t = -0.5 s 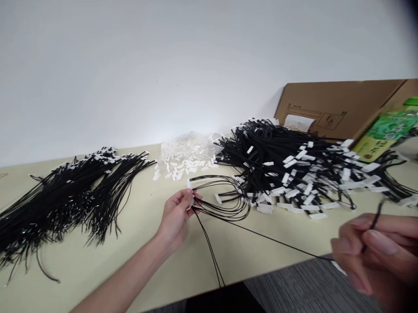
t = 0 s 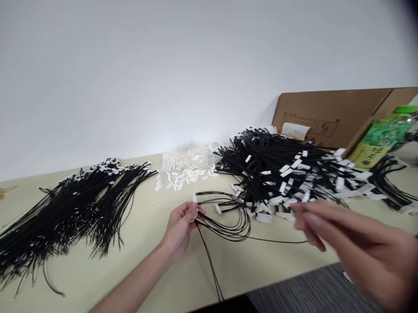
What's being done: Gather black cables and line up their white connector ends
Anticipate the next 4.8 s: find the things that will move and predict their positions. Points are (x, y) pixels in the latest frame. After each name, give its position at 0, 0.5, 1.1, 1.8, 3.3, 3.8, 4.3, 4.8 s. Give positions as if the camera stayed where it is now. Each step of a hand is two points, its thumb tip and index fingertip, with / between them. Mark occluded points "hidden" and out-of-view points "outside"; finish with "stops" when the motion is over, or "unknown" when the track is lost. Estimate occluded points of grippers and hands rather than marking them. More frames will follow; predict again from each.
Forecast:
looped black cable bundle with white connectors: (222, 219) (213, 212) (213, 217) (216, 220) (217, 221) stops
left hand: (199, 203)/(201, 209) (191, 198)/(194, 203) (195, 200)/(199, 208) (199, 203)/(203, 211) (203, 204)/(206, 213) (204, 205)/(207, 213) stops

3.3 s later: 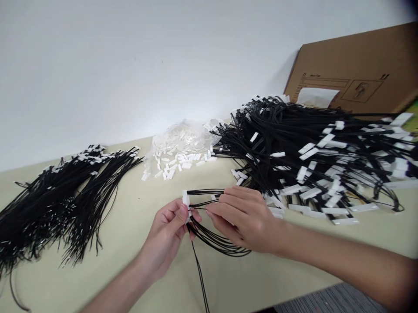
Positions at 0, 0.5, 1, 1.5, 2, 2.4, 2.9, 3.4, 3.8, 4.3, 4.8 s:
right hand: (213, 212)/(214, 218) (212, 213)/(211, 218) (214, 211)/(214, 219) (214, 211)/(216, 219) (212, 215)/(216, 222) (214, 215)/(216, 222) (212, 218)/(215, 225) (211, 221)/(215, 228) (211, 222)/(215, 228) (210, 226)/(213, 229) (210, 226)/(214, 230)

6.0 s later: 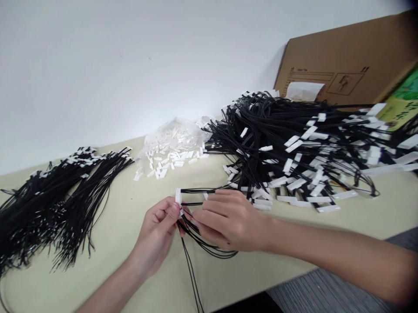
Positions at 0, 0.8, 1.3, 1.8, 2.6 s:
looped black cable bundle with white connectors: (199, 229) (183, 201) (177, 196) (167, 192) (170, 195)
left hand: (181, 203)/(187, 210) (157, 189)/(163, 193) (152, 187)/(159, 193) (142, 186)/(147, 187) (145, 187)/(151, 188)
right hand: (198, 223)/(203, 225) (209, 198)/(204, 200) (231, 170)/(225, 169) (216, 181)/(210, 185) (211, 192)/(203, 193)

